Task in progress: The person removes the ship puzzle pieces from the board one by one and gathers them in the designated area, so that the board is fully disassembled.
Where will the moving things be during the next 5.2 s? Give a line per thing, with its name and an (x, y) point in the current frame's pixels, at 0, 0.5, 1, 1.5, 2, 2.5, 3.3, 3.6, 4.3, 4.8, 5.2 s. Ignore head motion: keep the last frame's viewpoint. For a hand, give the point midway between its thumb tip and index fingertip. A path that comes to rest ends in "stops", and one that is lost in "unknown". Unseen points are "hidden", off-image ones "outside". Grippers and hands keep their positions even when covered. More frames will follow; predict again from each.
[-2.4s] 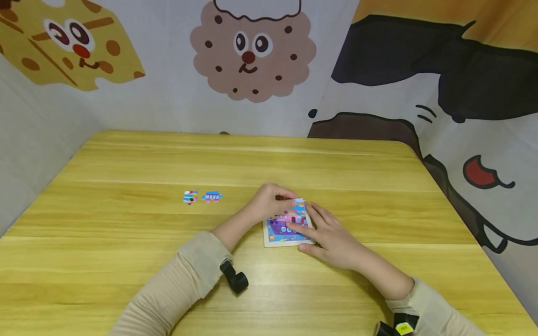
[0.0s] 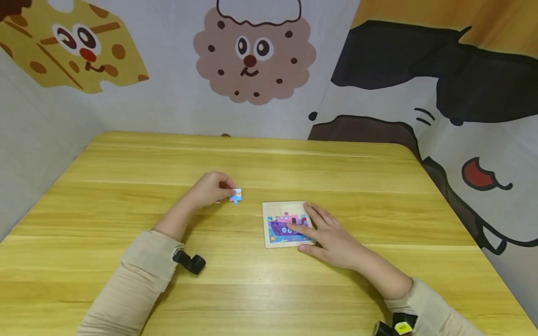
left hand: (236, 193) (236, 194) (236, 195) (239, 191) (249, 188) (271, 205) (277, 222) stops

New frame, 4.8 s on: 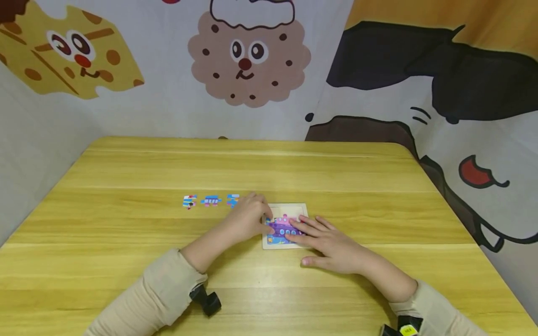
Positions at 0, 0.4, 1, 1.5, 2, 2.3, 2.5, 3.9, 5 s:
purple ship bow puzzle piece: (274, 224) (274, 224) (274, 223) (273, 223) (273, 219) (262, 216) (252, 218) (186, 218) (188, 220)
left hand: (274, 228) (274, 227) (274, 223) (273, 223) (271, 217) (259, 214) (249, 215) (184, 214) (185, 218)

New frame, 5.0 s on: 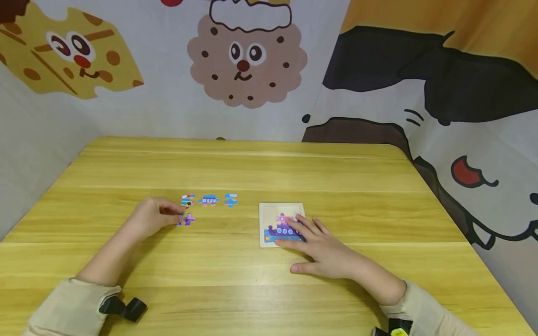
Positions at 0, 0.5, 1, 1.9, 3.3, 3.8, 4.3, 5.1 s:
left hand: (183, 217) (184, 217) (183, 209) (225, 213) (284, 220) stops

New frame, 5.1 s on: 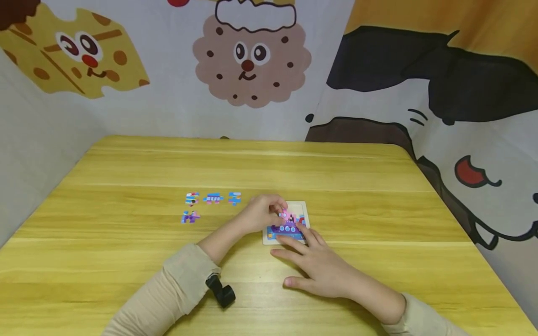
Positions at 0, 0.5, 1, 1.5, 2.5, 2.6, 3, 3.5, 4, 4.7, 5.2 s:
pink and purple ship cabin puzzle piece: (288, 218) (288, 215) (273, 207) (247, 211) (214, 217) stops
left hand: (287, 218) (287, 211) (273, 200) (247, 204) (213, 212) (212, 212) (212, 212) (213, 213) (212, 214) (219, 209) (238, 210)

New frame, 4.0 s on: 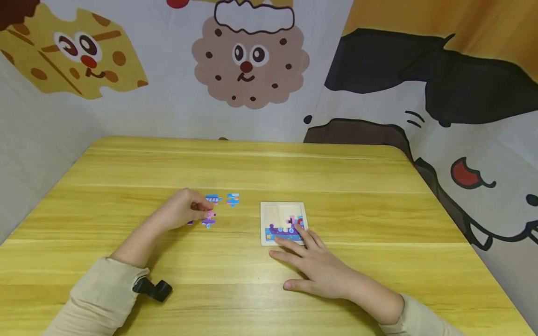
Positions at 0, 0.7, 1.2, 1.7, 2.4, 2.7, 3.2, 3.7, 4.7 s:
left hand: (210, 215) (217, 210) (236, 210) (261, 212) (292, 216) (296, 219) (296, 223) (296, 221) (291, 211)

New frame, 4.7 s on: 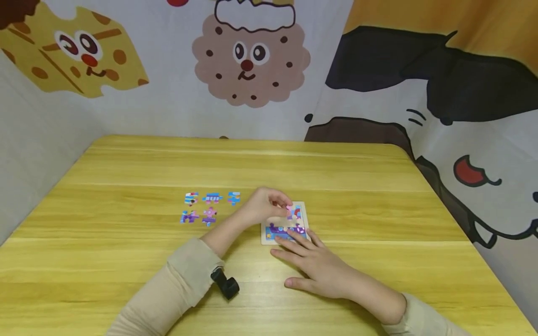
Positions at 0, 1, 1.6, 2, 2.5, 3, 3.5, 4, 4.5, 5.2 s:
pink, red and blue ship stern puzzle piece: (295, 214) (264, 208) (239, 212) (233, 214) (233, 216) (233, 217) (233, 218) hidden hidden (226, 214)
left hand: (293, 211) (263, 205) (237, 209) (232, 212) (231, 215) (231, 217) (231, 216) (245, 216) (267, 228) (272, 234)

